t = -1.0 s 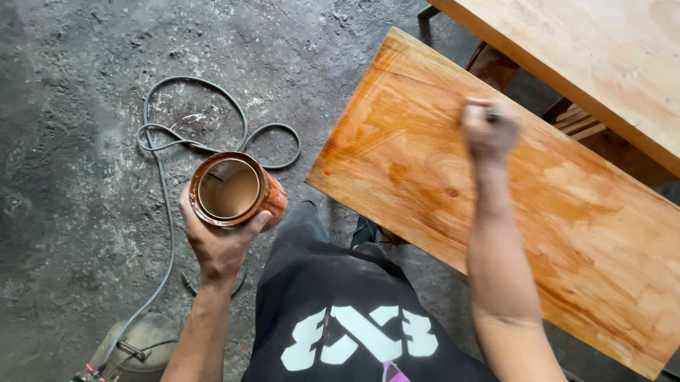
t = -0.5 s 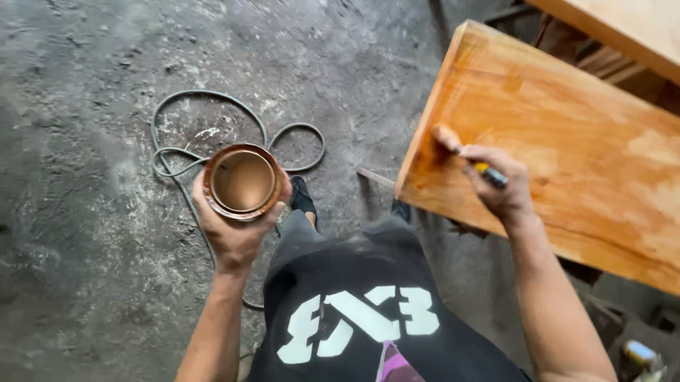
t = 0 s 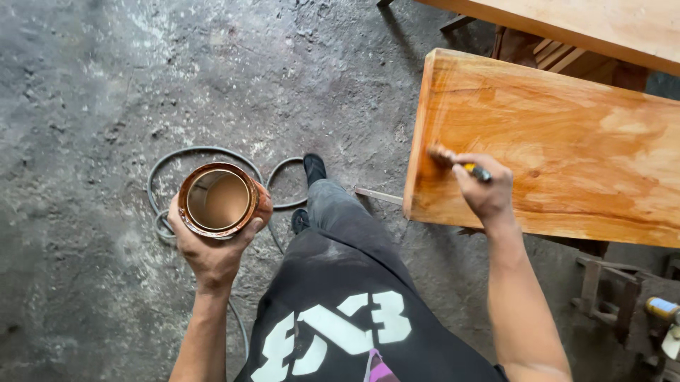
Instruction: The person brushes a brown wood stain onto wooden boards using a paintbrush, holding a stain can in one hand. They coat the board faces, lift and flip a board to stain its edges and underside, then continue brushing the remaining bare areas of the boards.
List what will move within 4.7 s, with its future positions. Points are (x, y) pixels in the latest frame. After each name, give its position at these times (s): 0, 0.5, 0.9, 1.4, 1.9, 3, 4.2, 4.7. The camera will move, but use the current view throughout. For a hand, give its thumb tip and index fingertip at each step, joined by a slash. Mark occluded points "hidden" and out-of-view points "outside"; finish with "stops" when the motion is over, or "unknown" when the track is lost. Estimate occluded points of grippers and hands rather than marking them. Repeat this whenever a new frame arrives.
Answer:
orange stain can: (223, 201) (227, 69) outside outside outside outside outside outside
paintbrush with yellow and black handle: (458, 163) (500, 76) (429, 52) (438, 57) (469, 65) hidden outside outside
left hand: (261, 222)/(192, 186) (258, 100)/(196, 40) outside outside outside outside outside (378, 167)/(413, 164)
right hand: (457, 166)/(458, 157) (486, 72)/(488, 75) (402, 66)/(406, 65) (426, 60)/(436, 60) (451, 72)/(465, 74) (593, 98)/(592, 102) (416, 54)/(438, 59) (315, 213)/(331, 214)

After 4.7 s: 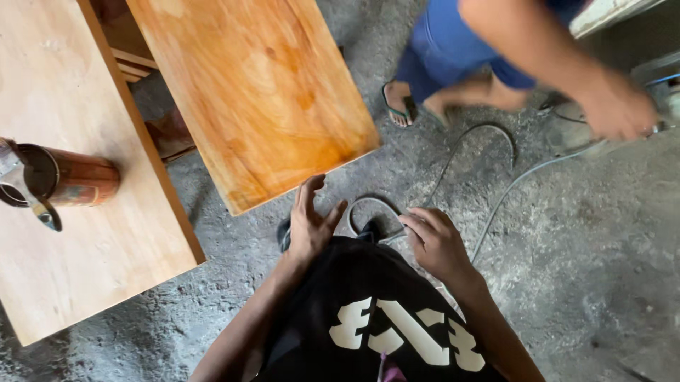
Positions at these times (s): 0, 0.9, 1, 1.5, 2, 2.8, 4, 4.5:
narrow stained wooden board: (250, 74) (250, 74) (250, 74) (250, 74) (239, 59) (237, 45) outside outside
left hand: (341, 203)/(320, 177) (361, 91)/(353, 81) (364, 90)/(351, 71) (283, 177)/(262, 198) (313, 183)/(298, 187) (336, 189)/(334, 211) outside outside
right hand: (410, 230)/(403, 217) (474, 124)/(468, 112) (479, 109)/(473, 98) (491, 9)/outside outside outside outside outside

